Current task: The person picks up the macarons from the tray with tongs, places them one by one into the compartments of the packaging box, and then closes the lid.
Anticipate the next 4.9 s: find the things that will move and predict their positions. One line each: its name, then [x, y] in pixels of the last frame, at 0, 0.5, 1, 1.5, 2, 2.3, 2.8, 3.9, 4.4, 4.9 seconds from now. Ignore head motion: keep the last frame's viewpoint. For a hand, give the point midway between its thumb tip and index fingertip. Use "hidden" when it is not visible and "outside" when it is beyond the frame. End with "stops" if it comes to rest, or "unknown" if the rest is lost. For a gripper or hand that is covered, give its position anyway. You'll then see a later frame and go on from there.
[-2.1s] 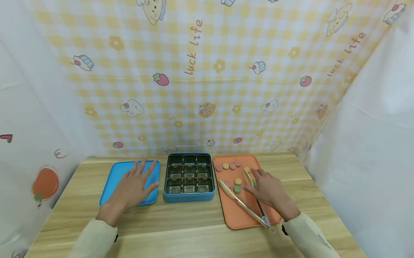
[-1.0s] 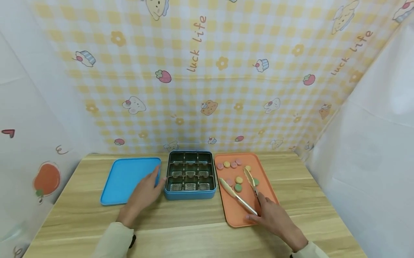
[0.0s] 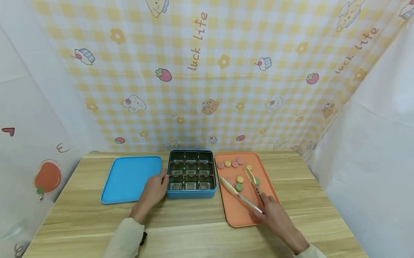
metal tongs with cream tips: [249, 194] [254, 185] [261, 184] [263, 182] [262, 182] [258, 176] [239, 165] [202, 164] [193, 166] [193, 165]
yellow macaron: [249, 168] [249, 168] [249, 168] [249, 168] [248, 167] [243, 160] [224, 150] [186, 152] [179, 155] [178, 157]
right hand: [254, 206] [259, 198] [268, 195] [269, 194] [268, 194] [264, 187] [245, 180] [209, 173] [201, 173] [201, 173]

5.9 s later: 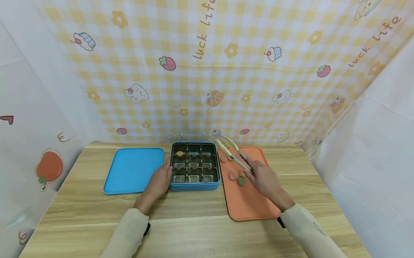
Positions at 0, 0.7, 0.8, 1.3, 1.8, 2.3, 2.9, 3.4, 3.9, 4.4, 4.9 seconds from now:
metal tongs with cream tips: [235, 156] [257, 162] [258, 164] [260, 167] [259, 168] [259, 168] [255, 162] [248, 159] [239, 157] [227, 157] [216, 156]
pink macaron: [243, 155] [243, 155] [243, 155] [243, 155] [243, 155] [244, 154] [239, 146] [231, 143] [222, 141] [211, 141] [199, 142]
right hand: [242, 166] [263, 172] [265, 173] [266, 177] [265, 178] [265, 177] [260, 173] [253, 170] [245, 171] [234, 166] [224, 166]

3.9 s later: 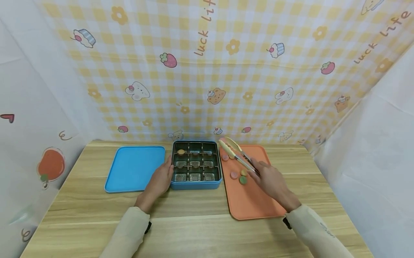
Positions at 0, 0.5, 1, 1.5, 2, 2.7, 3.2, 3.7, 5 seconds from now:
metal tongs with cream tips: [241, 156] [229, 155] [218, 155] [212, 155] [211, 157] [212, 157] [223, 156] [241, 158] [257, 170]
pink macaron: [223, 140] [212, 140] [201, 140] [195, 141] [194, 144] [194, 151] stops
right hand: [247, 170] [236, 165] [225, 164] [220, 164] [219, 164] [220, 165] [229, 167] [247, 173] [264, 177]

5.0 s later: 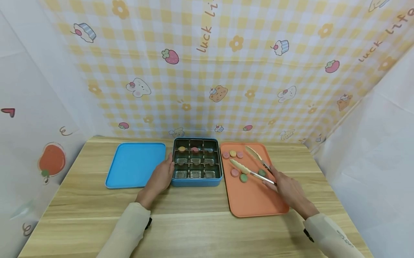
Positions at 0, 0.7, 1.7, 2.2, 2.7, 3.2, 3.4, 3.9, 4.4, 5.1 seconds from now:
metal tongs with cream tips: [258, 168] [257, 170] [259, 168] [259, 163] [251, 159] [245, 156] [245, 157] [255, 164] [256, 168] [255, 167]
pink macaron: [240, 154] [240, 154] [239, 154] [241, 151] [234, 146] [227, 146] [237, 159] stops
right hand: [265, 175] [263, 178] [265, 175] [267, 171] [259, 171] [250, 167] [251, 167] [264, 174] stops

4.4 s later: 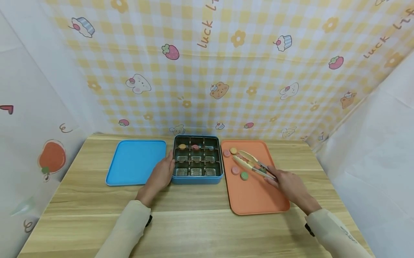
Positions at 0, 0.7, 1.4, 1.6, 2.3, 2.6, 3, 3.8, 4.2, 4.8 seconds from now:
metal tongs with cream tips: [257, 166] [256, 166] [250, 157] [247, 156] [235, 151] [230, 151] [228, 152] [235, 151] [247, 155] [252, 161]
pink macaron: [239, 156] [237, 154] [231, 144] [227, 142] [215, 139] [212, 140] [209, 143] [209, 147] stops
right hand: [265, 177] [264, 174] [258, 170] [254, 167] [243, 164] [238, 163] [235, 160] [243, 164] [254, 168] [262, 175]

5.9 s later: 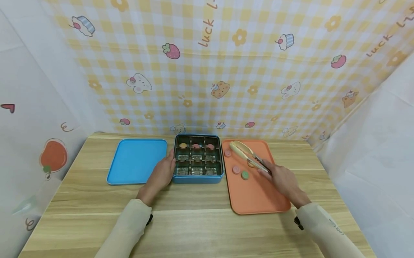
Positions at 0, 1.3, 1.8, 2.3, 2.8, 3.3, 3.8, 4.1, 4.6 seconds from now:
metal tongs with cream tips: [251, 158] [231, 154] [226, 156] [219, 156] [210, 159] [207, 160] [206, 161] [205, 161] [214, 155]
yellow macaron: [234, 145] [211, 141] [206, 142] [199, 143] [189, 149] [186, 151] [185, 152] [183, 157] [183, 157]
right hand: [260, 172] [240, 165] [233, 169] [229, 164] [220, 167] [217, 169] [216, 168] [216, 168] [223, 161]

